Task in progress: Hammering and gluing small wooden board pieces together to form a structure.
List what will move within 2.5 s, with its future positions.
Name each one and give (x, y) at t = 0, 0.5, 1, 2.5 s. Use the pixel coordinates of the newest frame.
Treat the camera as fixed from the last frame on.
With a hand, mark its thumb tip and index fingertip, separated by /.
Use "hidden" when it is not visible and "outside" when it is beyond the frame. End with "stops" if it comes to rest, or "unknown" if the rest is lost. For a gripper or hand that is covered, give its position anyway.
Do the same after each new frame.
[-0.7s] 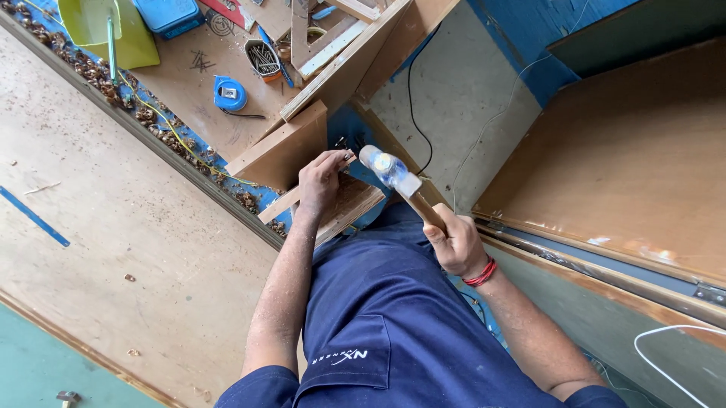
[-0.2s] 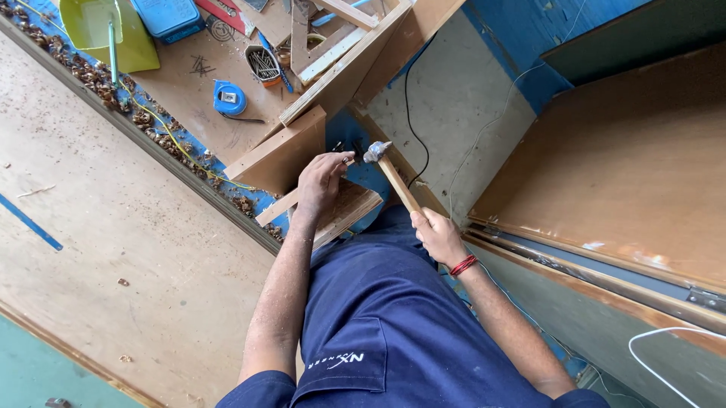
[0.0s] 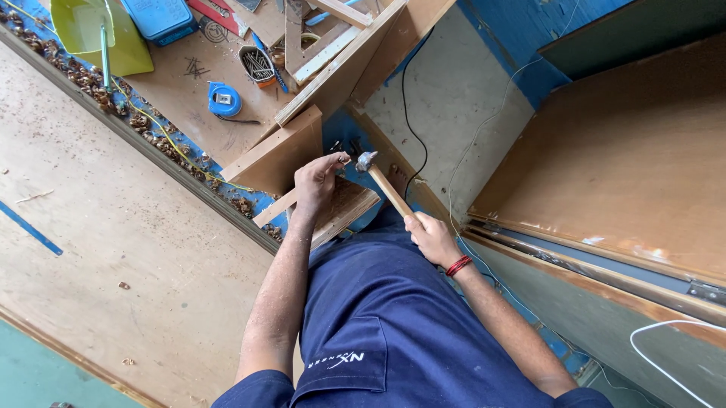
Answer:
wooden-handled hammer: (387, 188) (373, 180) (372, 162) (334, 60)
narrow wooden strip: (297, 195) (296, 196) (299, 200) (322, 193)
left hand: (334, 165)/(345, 155) (336, 164)/(344, 155) (342, 170)/(345, 164) (340, 175)/(350, 171)
right hand: (407, 217)/(412, 233) (391, 209)/(394, 225) (388, 194)/(390, 191) (457, 250)/(453, 243)

